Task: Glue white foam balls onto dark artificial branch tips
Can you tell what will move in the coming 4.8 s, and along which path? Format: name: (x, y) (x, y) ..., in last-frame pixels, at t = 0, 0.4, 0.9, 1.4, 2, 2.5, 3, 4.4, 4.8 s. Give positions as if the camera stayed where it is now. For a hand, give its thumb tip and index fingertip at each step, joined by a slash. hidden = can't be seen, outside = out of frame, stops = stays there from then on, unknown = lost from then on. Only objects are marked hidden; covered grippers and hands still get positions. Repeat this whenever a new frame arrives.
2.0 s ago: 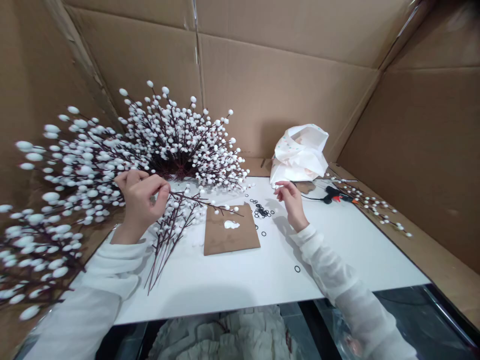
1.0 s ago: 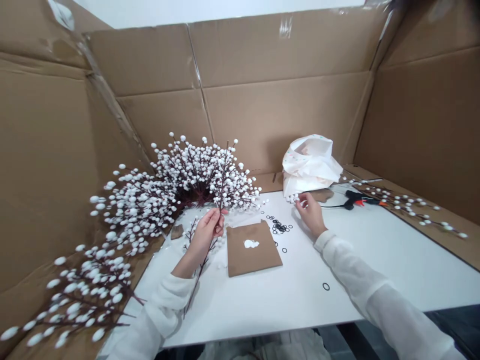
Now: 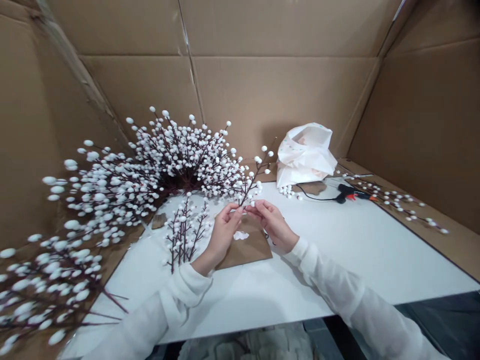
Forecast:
dark branch with white foam balls: (248, 190) (251, 193) (247, 193) (246, 193) (246, 195) (245, 196) (247, 196) (243, 201) (235, 207)
white foam ball: (253, 203) (251, 206) (249, 207) (249, 210) (249, 210) (248, 211) (248, 211) (244, 212) (238, 219)
left hand: (244, 207)/(241, 212) (245, 210)/(241, 215) (243, 210)/(242, 215) (241, 209)/(242, 216) (243, 212)/(242, 218) (242, 211)/(242, 218) (243, 213)/(243, 219) (230, 201)/(238, 200) (232, 203)/(241, 203)
right hand: (257, 202)/(255, 206) (255, 206)/(256, 209) (252, 208)/(251, 208) (252, 211)/(251, 211) (250, 211)/(248, 209) (250, 213)/(248, 210) (250, 213)/(248, 210) (248, 213)/(244, 210) (241, 219)/(236, 217)

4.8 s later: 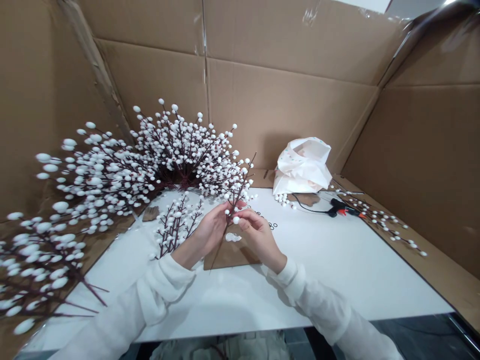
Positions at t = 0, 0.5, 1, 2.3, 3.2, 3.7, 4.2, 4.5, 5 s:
dark branch with white foam balls: (233, 208) (227, 212) (232, 222) (236, 217) stops
white foam ball: hidden hidden hidden (255, 204) (251, 208) (250, 209) stops
left hand: (231, 203)/(239, 205) (232, 202)/(233, 208) (234, 210)/(234, 212) (245, 214)/(246, 211) (244, 214)/(244, 213) (245, 215)/(244, 215) stops
right hand: (239, 221)/(233, 218) (249, 207)/(237, 210) (285, 207)/(285, 202) (259, 205)/(254, 205) (254, 209)/(250, 206) (252, 210)/(249, 207) stops

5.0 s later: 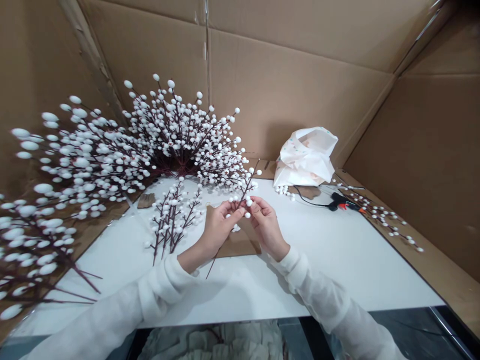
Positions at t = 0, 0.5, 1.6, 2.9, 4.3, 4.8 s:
dark branch with white foam balls: (237, 210) (236, 206) (237, 206) (239, 206) (213, 194) (238, 190)
white foam ball: (249, 202) (249, 199) (247, 204) (249, 204) (232, 206) (238, 203)
left hand: (246, 207)/(244, 208) (245, 203)/(244, 204) (244, 206)/(240, 214) (244, 207)/(242, 219) (217, 195)/(216, 203) (226, 199)/(238, 192)
right hand: (252, 203)/(248, 200) (253, 200)/(250, 199) (250, 206)/(248, 206) (252, 203)/(252, 207) (238, 210)/(232, 215) (249, 205)/(247, 212)

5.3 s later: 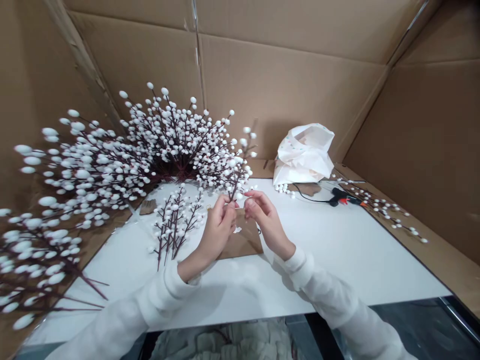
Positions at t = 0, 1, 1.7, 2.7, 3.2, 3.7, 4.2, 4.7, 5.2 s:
dark branch with white foam balls: (235, 188) (247, 192) (248, 190) (243, 189) (247, 192) (248, 195) (249, 196) (248, 193) (235, 205)
white foam ball: (241, 202) (245, 207) (246, 205) (243, 210) (246, 208) (245, 211) (245, 213) (247, 212) (240, 216)
left hand: (235, 202)/(234, 211) (238, 211)/(239, 218) (240, 210)/(239, 215) (237, 211)/(235, 221) (240, 209)/(239, 219) (240, 215)/(239, 226) (241, 216)/(241, 227) (241, 213)/(241, 226) (237, 203)/(238, 204)
right hand: (249, 203)/(246, 198) (246, 207)/(243, 207) (249, 205)/(246, 204) (245, 211)/(242, 212) (250, 208)/(248, 210) (248, 211)/(250, 215) (248, 213)/(250, 217) (249, 211)/(252, 214) (241, 216)/(245, 219)

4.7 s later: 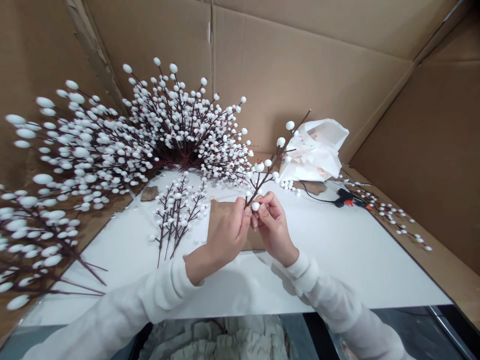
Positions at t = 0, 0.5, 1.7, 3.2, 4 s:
dark branch with white foam balls: (259, 186) (243, 197) (250, 208) (256, 225) (254, 230)
white foam ball: (256, 206) (248, 209) (251, 221) hidden hidden
white foam ball: hidden hidden (282, 183) (271, 194) (261, 191)
left hand: (250, 206)/(248, 220) (246, 195)/(246, 197) (250, 200)/(251, 204) (253, 212)/(257, 209) (256, 204)/(256, 205)
right hand: (260, 205)/(260, 208) (249, 210)/(253, 213) (283, 185)/(279, 185) (265, 205)/(261, 205) (256, 207)/(254, 196)

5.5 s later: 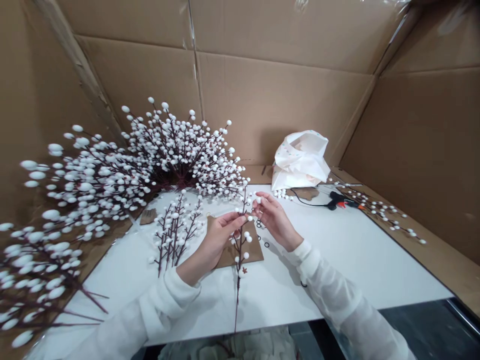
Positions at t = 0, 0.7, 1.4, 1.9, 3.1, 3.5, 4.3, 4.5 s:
dark branch with white foam balls: (241, 243) (237, 246) (235, 247) (236, 250) stops
white foam ball: (258, 200) (248, 211) stops
left hand: (249, 216)/(247, 220) (241, 214)/(240, 216) (239, 215)/(235, 220) (242, 219)/(234, 226) stops
right hand: (261, 199)/(259, 198) (251, 210)/(250, 215) (251, 212)/(254, 216) (253, 210)/(255, 214) (250, 213)/(252, 217) (250, 214)/(253, 217) (249, 214)/(252, 219) (257, 202)/(252, 211)

